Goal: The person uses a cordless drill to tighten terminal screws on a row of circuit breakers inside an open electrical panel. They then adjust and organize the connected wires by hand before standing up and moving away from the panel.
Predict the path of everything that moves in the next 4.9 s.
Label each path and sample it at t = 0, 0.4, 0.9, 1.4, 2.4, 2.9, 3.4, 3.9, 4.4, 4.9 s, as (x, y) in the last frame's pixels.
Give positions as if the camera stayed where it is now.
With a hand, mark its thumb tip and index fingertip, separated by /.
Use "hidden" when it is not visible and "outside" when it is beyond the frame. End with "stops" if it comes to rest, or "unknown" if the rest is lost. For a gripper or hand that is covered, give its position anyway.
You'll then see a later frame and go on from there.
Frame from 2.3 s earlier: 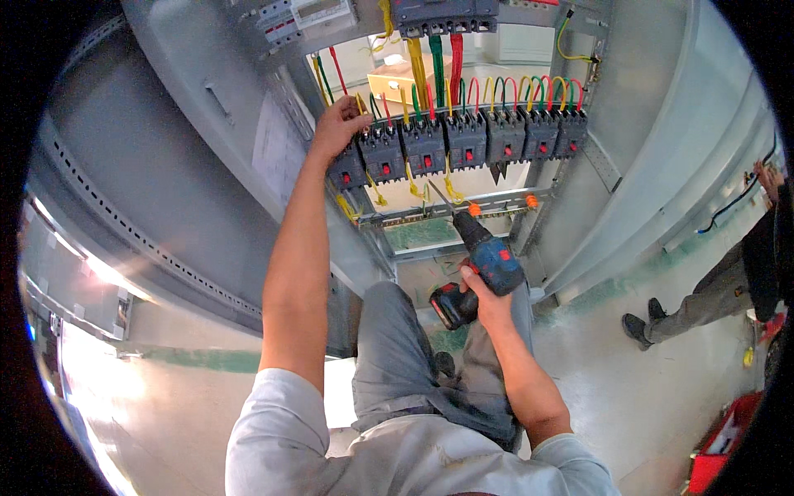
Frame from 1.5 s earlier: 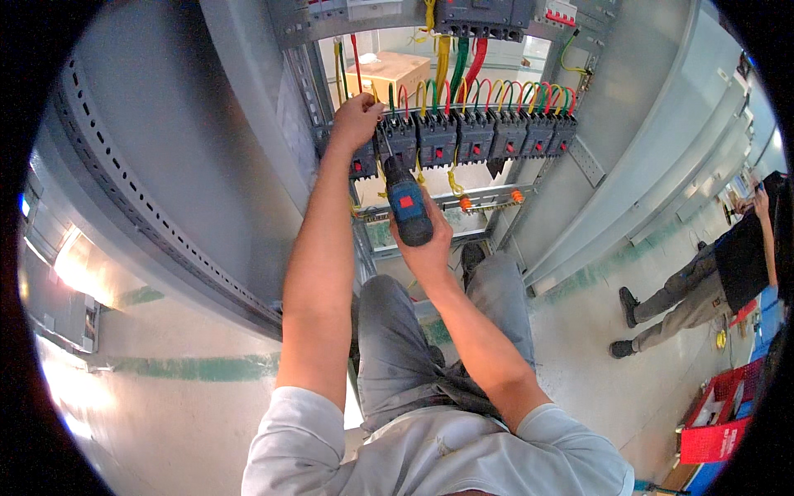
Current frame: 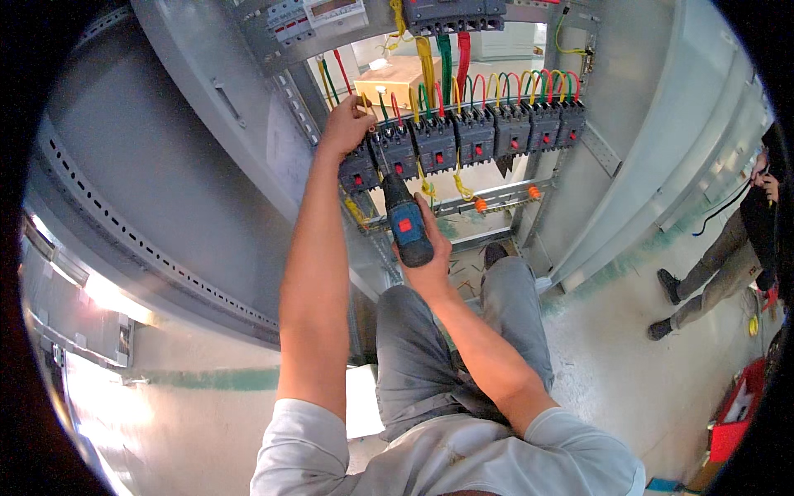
blue and black cordless drill: (406, 224) (406, 229) (405, 231) (395, 233) (386, 222) (387, 218) (425, 252) (456, 256) (465, 249) (480, 246)
left hand: (369, 118)/(364, 110) (372, 122)/(367, 109) (373, 128)/(366, 115) (370, 131)/(367, 117) (372, 131)/(369, 116) (375, 128)/(369, 120) (368, 115)/(365, 116) (359, 120)/(359, 126) (355, 115)/(363, 114) (377, 106)/(372, 106)
right hand: (394, 244)/(417, 196) (396, 244)/(420, 198) (397, 246)/(420, 199) (394, 244)/(415, 199) (383, 237)/(396, 204) (388, 234)/(400, 201) (425, 266)/(431, 222) (454, 275)/(463, 239) (463, 265)/(470, 231) (471, 266)/(486, 232)

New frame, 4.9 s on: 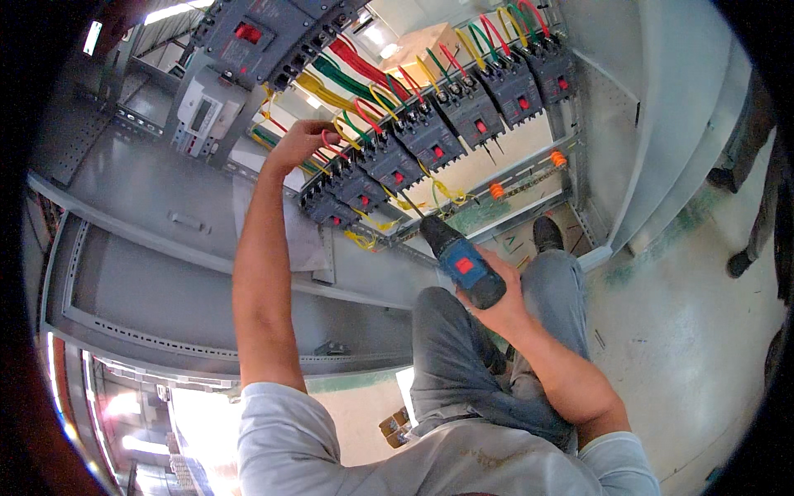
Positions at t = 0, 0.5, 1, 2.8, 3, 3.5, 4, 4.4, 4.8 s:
blue and black cordless drill: (464, 264) (468, 252) (476, 257) (466, 246) (471, 243) (473, 230) (489, 227) (510, 231) (491, 229)
thin red wire: (275, 123) (275, 123) (275, 123) hidden hidden hidden hidden (269, 137) (271, 141)
left hand: (337, 135)/(340, 132) (337, 127)/(328, 126) (327, 134)/(334, 124) (318, 117)/(329, 150) (337, 126)/(341, 151) (344, 127)/(341, 152) (315, 114)/(321, 135) (290, 145)/(288, 148) (297, 142)/(299, 140)
right hand: (458, 287)/(469, 247) (461, 282)/(474, 246) (460, 286)/(473, 253) (453, 263)/(461, 239) (459, 262)/(467, 245) (462, 249)/(470, 225) (472, 246)/(480, 234) (488, 246)/(493, 245) (468, 246)/(476, 239)

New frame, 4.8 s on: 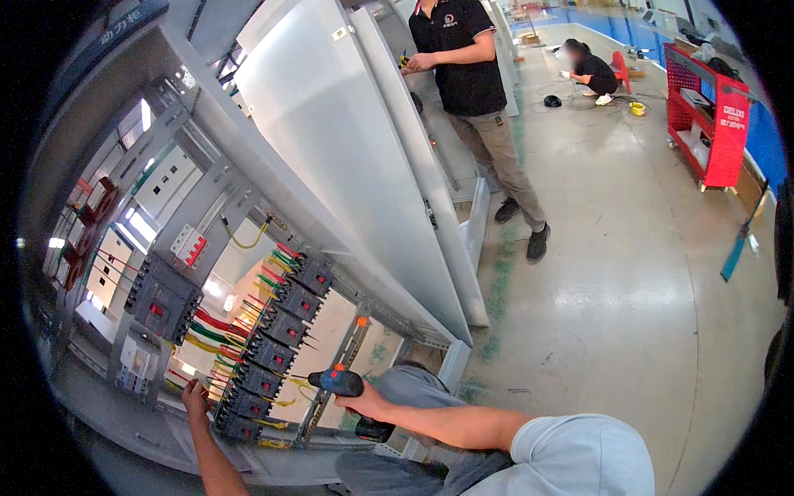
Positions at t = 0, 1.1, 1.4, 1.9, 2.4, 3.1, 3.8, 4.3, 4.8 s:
blue and black cordless drill: (341, 384) (353, 395) (345, 395) (334, 400) (305, 430) (273, 440) stops
thin red wire: (177, 383) (197, 385) (202, 383) (203, 385) hidden hidden hidden hidden hidden
left hand: (196, 382)/(196, 380) (194, 378)/(209, 383) (195, 372)/(203, 375) (202, 377)/(205, 377) (215, 400)/(211, 388) (219, 393)/(208, 383) (214, 390)/(208, 383) (219, 391)/(215, 389) (219, 389)/(215, 388)
right hand: (334, 402)/(337, 396) (349, 411)/(352, 406) (343, 413)/(341, 404) (335, 419)/(334, 414) (309, 453)/(303, 442) (277, 451)/(265, 426) (278, 453)/(261, 424) stops

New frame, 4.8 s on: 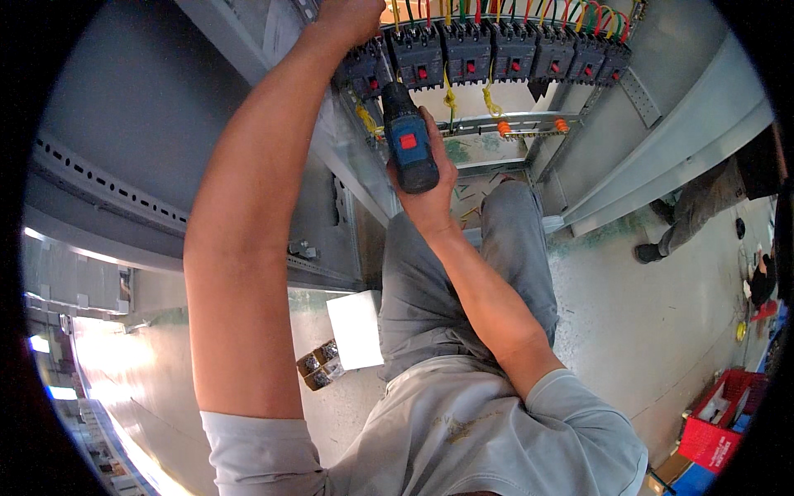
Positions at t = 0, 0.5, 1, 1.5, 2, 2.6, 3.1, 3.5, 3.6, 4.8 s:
blue and black cordless drill: (408, 141) (400, 135) (402, 130) (394, 129) (388, 129) (393, 129) (392, 142) (396, 138) (399, 137) (374, 135)
thin green wire: hidden hidden hidden hidden outside outside (349, 17) (356, 25) (357, 24) hidden
left hand: (369, 24)/(362, 21) (375, 27)/(365, 23) (372, 31)/(365, 24) (371, 31)/(361, 24) outside outside (324, 18)/(319, 17) (361, 37)/(370, 36) (358, 48)/(367, 46) (340, 30)/(343, 10)
right hand: (395, 159)/(428, 109) (394, 152)/(416, 111) (389, 154)/(407, 117) (384, 149)/(401, 111) (380, 147)/(403, 105) (383, 157)/(418, 103) (387, 163)/(409, 118) (388, 161)/(408, 118) (389, 161)/(412, 117) (368, 161)/(407, 104)

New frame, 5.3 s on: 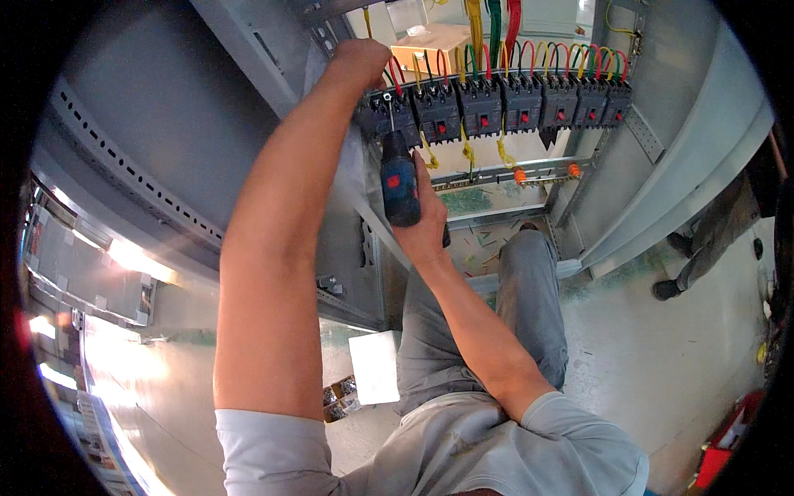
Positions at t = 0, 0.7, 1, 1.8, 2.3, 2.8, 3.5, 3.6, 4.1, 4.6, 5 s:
blue and black cordless drill: (398, 181) (400, 185) (401, 191) (409, 172) (405, 128) (421, 175) (414, 181) (418, 188) (419, 194) (418, 193) (405, 150)
right hand: (397, 198)/(426, 151) (393, 204)/(426, 155) (394, 210)/(427, 161) (416, 195)/(427, 138) (415, 151)/(410, 109) (414, 197)/(432, 144) (425, 200)/(429, 146) (423, 205)/(433, 157) (419, 211)/(437, 161) (421, 210)/(437, 159) (423, 168)/(415, 126)

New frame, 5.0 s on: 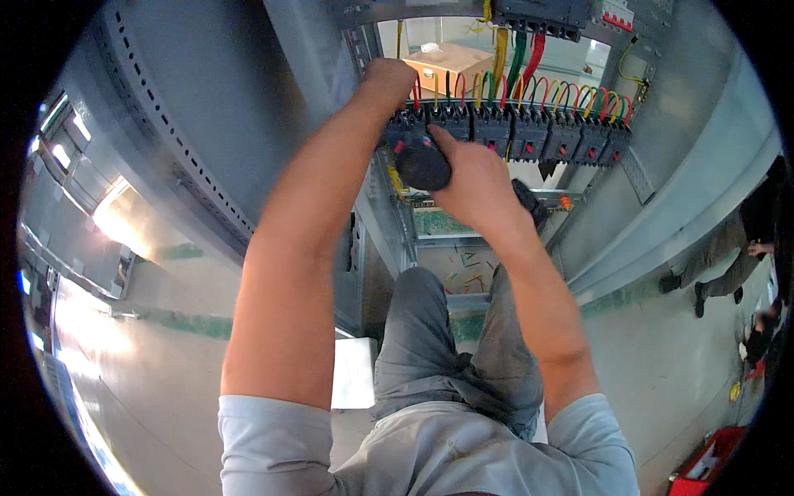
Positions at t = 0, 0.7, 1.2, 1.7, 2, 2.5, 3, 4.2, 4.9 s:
blue and black cordless drill: (422, 161) (440, 176) (434, 193) (428, 198) (417, 196) (406, 202) (406, 196) (401, 193) (420, 211)
thin yellow wire: (398, 40) (398, 40) (398, 40) (398, 40) (398, 40) (398, 40) (398, 40) (397, 33) (403, 100)
left hand: (393, 101)/(398, 84) (395, 101)/(398, 84) (396, 95)/(399, 82) (396, 105)/(397, 86) (394, 105)/(396, 85) (400, 103)/(401, 84) (399, 72)/(394, 74) (407, 42)/(397, 40) (395, 111)/(398, 107)
right hand: (436, 181)/(434, 140) (433, 198)/(447, 151) (431, 211)/(450, 163) (430, 213)/(450, 167) (419, 214)/(445, 168) (399, 217)/(426, 182) (403, 211)/(427, 175) (395, 211)/(425, 172) (411, 229)/(437, 193)

